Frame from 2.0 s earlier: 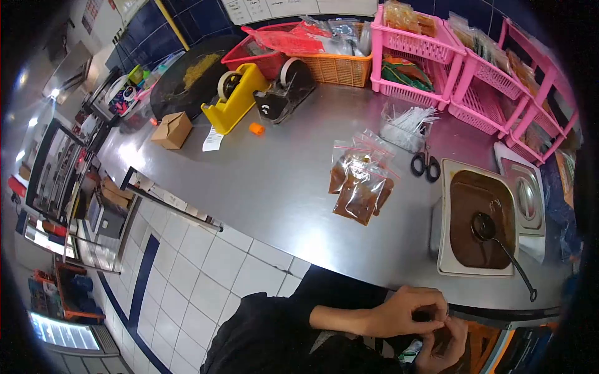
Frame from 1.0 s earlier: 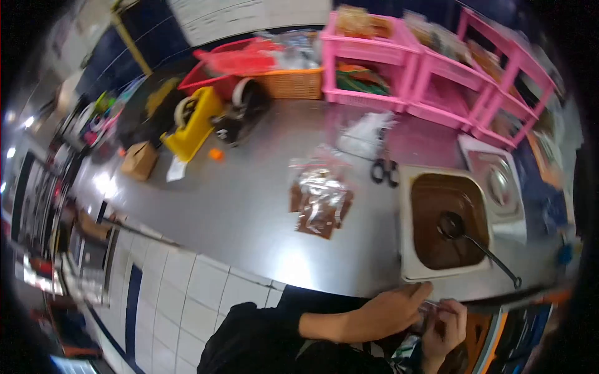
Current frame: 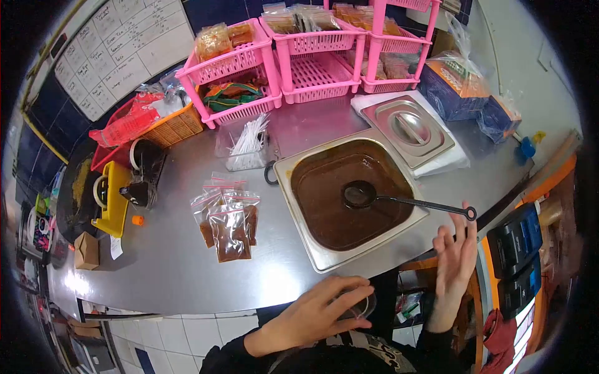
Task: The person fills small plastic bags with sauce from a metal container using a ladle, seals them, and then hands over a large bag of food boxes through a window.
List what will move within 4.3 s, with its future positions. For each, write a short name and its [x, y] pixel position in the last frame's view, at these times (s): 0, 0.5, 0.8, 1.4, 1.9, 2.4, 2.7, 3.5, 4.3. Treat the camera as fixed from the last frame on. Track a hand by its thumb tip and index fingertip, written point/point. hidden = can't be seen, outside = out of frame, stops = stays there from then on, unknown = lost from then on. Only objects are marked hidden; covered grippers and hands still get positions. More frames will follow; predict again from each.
black plastic ladle: [401, 200] [390, 222] [388, 217] [408, 201] [439, 146] [440, 116] [436, 137] [422, 165] [429, 120]
small clear zip bag: [358, 305] [322, 312] [293, 300] [299, 277] [332, 176] [342, 176] [343, 177] [342, 179] [337, 173]
left hand: [364, 322]/[372, 287] [335, 333]/[321, 308] [313, 328]/[292, 302] [319, 301]/[296, 265] [354, 198]/[346, 154] [368, 197]/[324, 109] [371, 198]/[318, 104] [369, 200]/[304, 103] [368, 199]/[301, 95]
right hand: [473, 231]/[464, 208] [464, 197]/[451, 195] [463, 199]/[453, 201] [472, 206]/[462, 203] [512, 185]/[500, 175] [541, 167]/[529, 150] [553, 193]/[540, 179] [532, 300]/[532, 283] [500, 171]/[490, 160]

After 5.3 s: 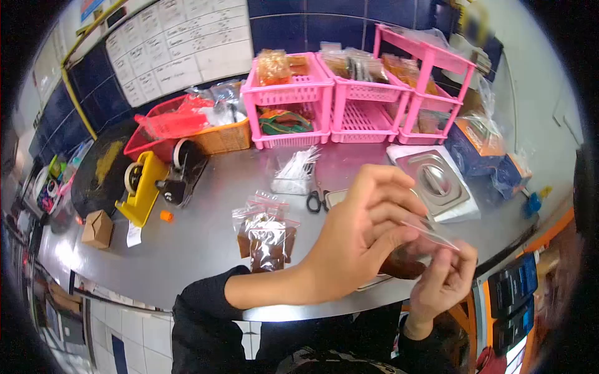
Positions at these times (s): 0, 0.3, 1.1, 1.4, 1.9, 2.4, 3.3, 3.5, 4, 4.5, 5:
small clear zip bag: [416, 249] [421, 263] [414, 273] [362, 326] [274, 236] [278, 237] [274, 242] stops
small clear zip bag: hidden hidden hidden hidden hidden [432, 219] [391, 315] [379, 318] [383, 314] [399, 312] [370, 303]
left hand: [415, 244]/[405, 179] [419, 245]/[411, 194] [416, 282]/[412, 237] [362, 310]/[361, 289] [270, 216]/[259, 187] [280, 221]/[277, 200] [373, 328]/[372, 317] [376, 328]/[375, 323] [379, 321]/[383, 313] [371, 337]/[371, 325] outside
right hand: [441, 249]/[446, 242] [459, 262]/[452, 251] [428, 274]/[424, 270] [413, 311]/[409, 308] [436, 245]/[436, 231] [430, 240]/[432, 224] [410, 308]/[423, 303] [388, 329]/[408, 319] [387, 321]/[392, 315] [410, 307]/[411, 303] [404, 293]/[402, 289]

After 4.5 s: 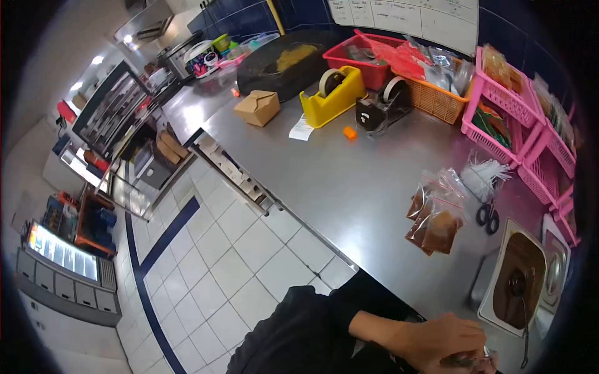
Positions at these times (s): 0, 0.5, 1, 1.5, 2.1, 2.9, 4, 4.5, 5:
black plastic ladle: [524, 309] [524, 309] [524, 309] [524, 309] [510, 325] [512, 326] hidden hidden hidden
small clear zip bag: [477, 357] [470, 333] [461, 310] [455, 347] [447, 300] [481, 275] [554, 278] [559, 278] [562, 276]
left hand: [451, 361]/[462, 352] outside [464, 361]/[461, 360] [440, 358]/[472, 340] [446, 319]/[443, 295] [476, 299]/[478, 274] unknown
right hand: [479, 360]/[483, 357] [483, 345]/[486, 341] [460, 334]/[460, 330] [510, 369]/[513, 360] unknown

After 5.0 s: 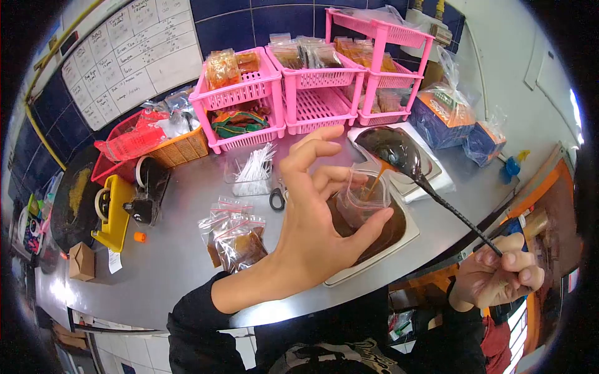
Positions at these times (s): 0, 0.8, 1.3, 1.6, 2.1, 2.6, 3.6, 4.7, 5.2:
black plastic ladle: [426, 186] [424, 186] [437, 156] [449, 149] [412, 216] stops
small clear zip bag: [363, 198] [360, 193] [360, 195] [358, 190] [362, 199] [396, 226] [343, 239] [251, 231] [258, 231]
small clear zip bag: hidden hidden hidden hidden hidden hidden hidden [419, 214] [401, 301]
left hand: [384, 212]/[337, 143] [378, 209]/[323, 135] [378, 208]/[322, 135] [377, 206]/[321, 134] [384, 221]/[326, 138] [378, 206]/[349, 160] [354, 243]/[331, 172] [231, 224]/[227, 210] [396, 319]/[394, 293]
right hand: [514, 291]/[524, 271] [513, 269]/[522, 261] [524, 212]/[521, 190] [499, 188]/[492, 177] [443, 240]/[492, 220] [438, 221]/[421, 206] [381, 242]/[381, 235] [418, 224]/[421, 219] [429, 279]/[434, 277]

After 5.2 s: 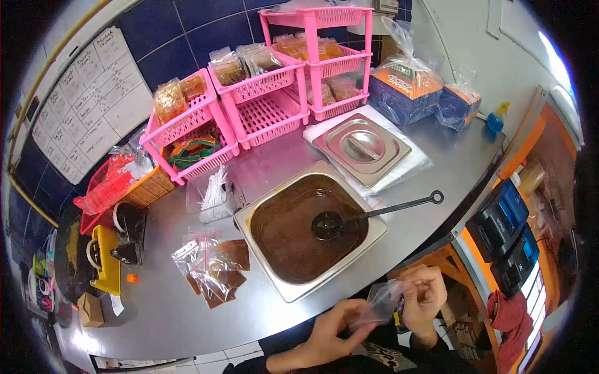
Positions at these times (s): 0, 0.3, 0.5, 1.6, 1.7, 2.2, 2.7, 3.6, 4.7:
black plastic ladle: [370, 214] [370, 214] [370, 214] [370, 214] [370, 214] [370, 214] [370, 214] [344, 240] [357, 236]
small clear zip bag: [376, 307] [362, 312] [355, 313] [346, 315] [347, 312] [347, 304] [339, 307] [272, 339] [233, 323]
small clear zip bag: [389, 293] [380, 296] [439, 303] [372, 326] [370, 323] hidden hidden [402, 250] [415, 266]
left hand: [375, 326]/[368, 298] [353, 319]/[352, 306] [346, 320]/[342, 303] [347, 322]/[337, 310] [347, 320]/[338, 307] [341, 311]/[330, 292] [359, 328]/[373, 308] [293, 348]/[276, 328] [263, 325]/[232, 313]
right hand: [406, 278]/[411, 275] [397, 278]/[396, 266] [446, 272]/[442, 279] [357, 316]/[355, 309] [358, 313]/[356, 306] [359, 308]/[350, 304] [355, 322]/[348, 313] [401, 213]/[386, 218] [423, 221]/[408, 225]

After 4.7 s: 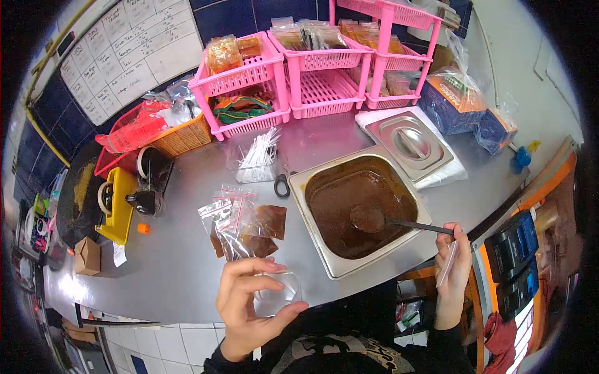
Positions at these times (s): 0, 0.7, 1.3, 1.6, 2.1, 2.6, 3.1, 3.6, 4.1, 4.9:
black plastic ladle: [402, 223] [409, 215] [453, 136] [440, 137] [447, 155] [444, 177] [431, 153] [438, 168] [430, 219] hidden
small clear zip bag: [276, 293] [308, 202] [361, 187] [365, 189] [365, 189] [366, 186] [364, 184] [363, 179] [375, 192] [380, 207]
small clear zip bag: [446, 264] [448, 258] [507, 203] [507, 207] [501, 237] [490, 266] [489, 233] [487, 222] [445, 251] [443, 216]
left hand: [307, 299]/[279, 281] [336, 228]/[307, 224] [381, 200]/[362, 149] [383, 202]/[352, 132] [389, 202]/[346, 123] [387, 202]/[343, 121] [385, 198]/[338, 118] [382, 196]/[336, 119] [393, 208]/[354, 136] [368, 173]/[335, 138]
right hand: [461, 223]/[447, 224] [470, 221]/[455, 220] [522, 166]/[506, 156] [524, 158]/[506, 150] [548, 190]/[526, 176] [541, 269]/[527, 234] [525, 186]/[507, 174] [503, 177]/[489, 169] [433, 213]/[445, 184] [423, 190]/[437, 166]

